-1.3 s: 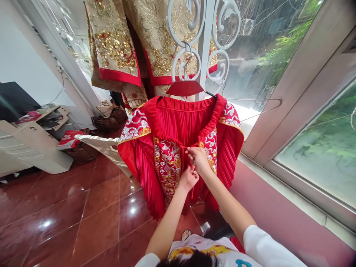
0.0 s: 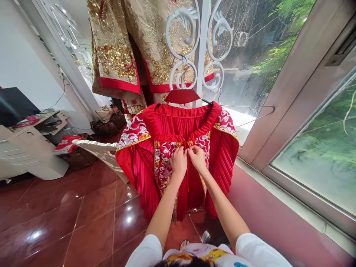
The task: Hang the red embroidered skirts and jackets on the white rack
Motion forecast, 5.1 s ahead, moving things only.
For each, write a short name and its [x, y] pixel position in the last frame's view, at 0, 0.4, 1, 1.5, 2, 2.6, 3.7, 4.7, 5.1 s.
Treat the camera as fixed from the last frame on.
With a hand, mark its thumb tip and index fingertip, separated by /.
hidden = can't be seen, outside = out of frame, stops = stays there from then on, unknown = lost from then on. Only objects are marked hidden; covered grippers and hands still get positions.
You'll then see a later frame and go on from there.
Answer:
left hand: [186, 150]/[185, 150] [193, 161]/[193, 169] [182, 165]/[182, 162] [187, 159]/[182, 158] [187, 163]/[185, 162] [182, 166]/[178, 165] [160, 164]/[160, 159] [189, 157]/[192, 162] [183, 155]/[182, 160]
right hand: [189, 150]/[189, 153] [194, 157]/[195, 160] [192, 161]/[193, 162] [191, 164]/[191, 164] [192, 164]/[192, 165] [190, 166]/[190, 167] [193, 167]/[194, 169] [192, 161]/[193, 163] [194, 157]/[194, 158]

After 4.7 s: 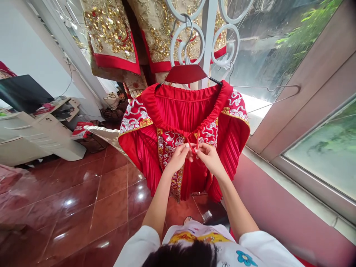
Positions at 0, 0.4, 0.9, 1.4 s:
left hand: [191, 144]/[195, 149] [185, 142]/[184, 147] [182, 138]/[177, 140] [180, 128]/[181, 129]
right hand: [194, 149]/[196, 150] [197, 144]/[197, 146] [199, 138]/[199, 140] [196, 128]/[200, 134]

